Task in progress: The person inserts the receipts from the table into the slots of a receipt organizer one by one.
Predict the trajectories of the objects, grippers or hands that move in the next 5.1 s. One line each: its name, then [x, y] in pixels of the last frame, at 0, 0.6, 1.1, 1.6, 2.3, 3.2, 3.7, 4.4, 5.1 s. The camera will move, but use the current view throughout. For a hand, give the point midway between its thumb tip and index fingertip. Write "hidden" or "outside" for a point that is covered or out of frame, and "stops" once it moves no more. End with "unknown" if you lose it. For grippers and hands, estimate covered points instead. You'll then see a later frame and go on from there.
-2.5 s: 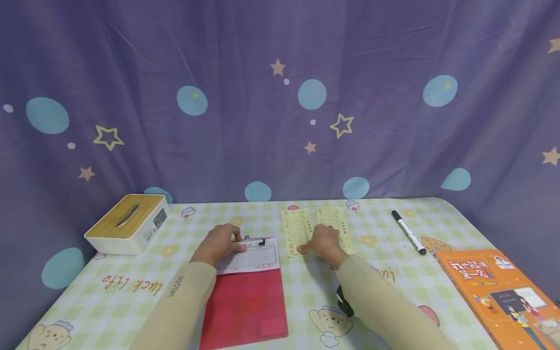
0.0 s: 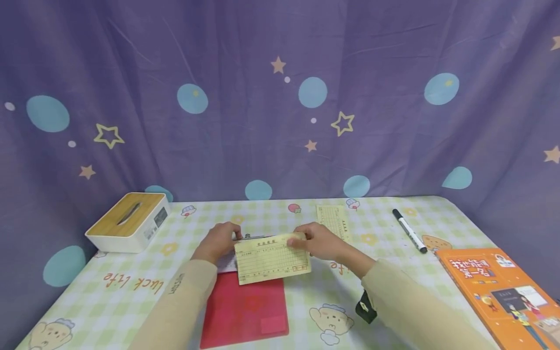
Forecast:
yellow paper receipt: [272, 259] [248, 267] [243, 268] [242, 268] [244, 263] [243, 258] stops
right hand: [283, 245] [262, 256] [252, 259] [252, 257] [254, 254] [254, 251] [255, 250] [252, 251] [260, 254]

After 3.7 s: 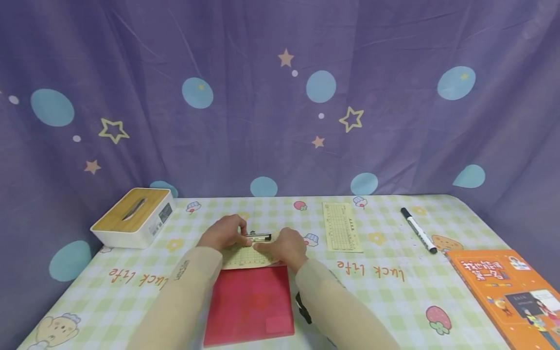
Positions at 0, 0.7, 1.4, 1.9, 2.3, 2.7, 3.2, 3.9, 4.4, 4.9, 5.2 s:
right hand: [260, 248] [258, 249] [265, 252] [288, 258] [333, 239] [350, 239] [345, 242] [343, 245] [347, 246] [366, 228] [364, 220]

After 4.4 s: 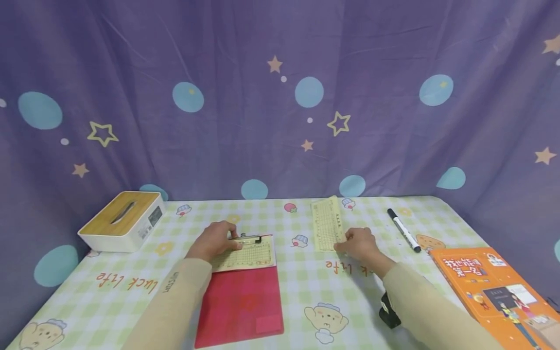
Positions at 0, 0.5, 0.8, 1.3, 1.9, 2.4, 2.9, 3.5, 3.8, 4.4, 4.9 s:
yellow paper receipt: [328, 224] [338, 223] [334, 228] [295, 243] [249, 263] [242, 261] [239, 265] [239, 262] [240, 257] [243, 254] [243, 254]
right hand: [335, 246] [353, 228] [351, 220] [314, 231] [273, 245] [260, 249] [251, 257] [254, 256] [254, 252] stops

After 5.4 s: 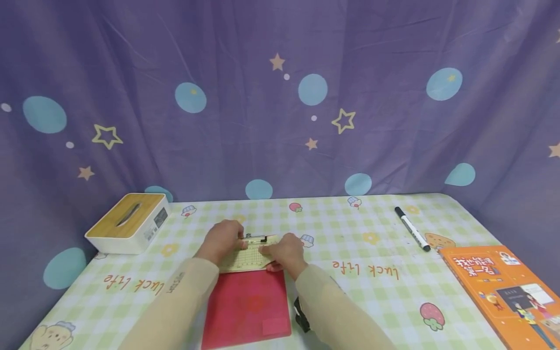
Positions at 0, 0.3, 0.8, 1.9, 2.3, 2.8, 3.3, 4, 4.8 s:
yellow paper receipt: [249, 256] [250, 256] [250, 256] [249, 255] [249, 255] [246, 255] [264, 253] [289, 247] [302, 243]
red clipboard: [248, 292] [248, 292] [248, 292] [248, 291] [248, 291] [247, 291] [266, 287] [294, 279] [309, 274]
left hand: [237, 245] [237, 246] [237, 247] [230, 256] [232, 271] [229, 277] [246, 274] [274, 268] [288, 262]
right hand: [260, 249] [259, 249] [260, 251] [278, 259] [257, 255] [248, 268] [266, 267] [294, 262] [308, 257]

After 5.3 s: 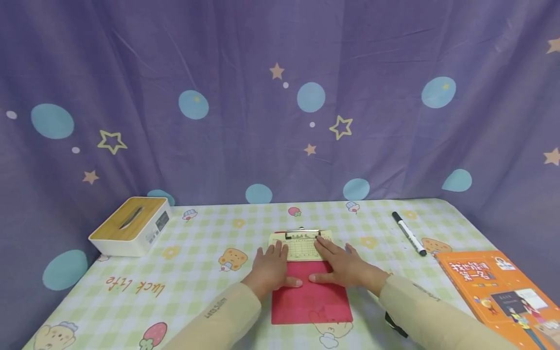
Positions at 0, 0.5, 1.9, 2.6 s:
left hand: [287, 265] [283, 261] [273, 277] [273, 274]
right hand: [306, 260] [307, 261] [323, 269] [323, 266]

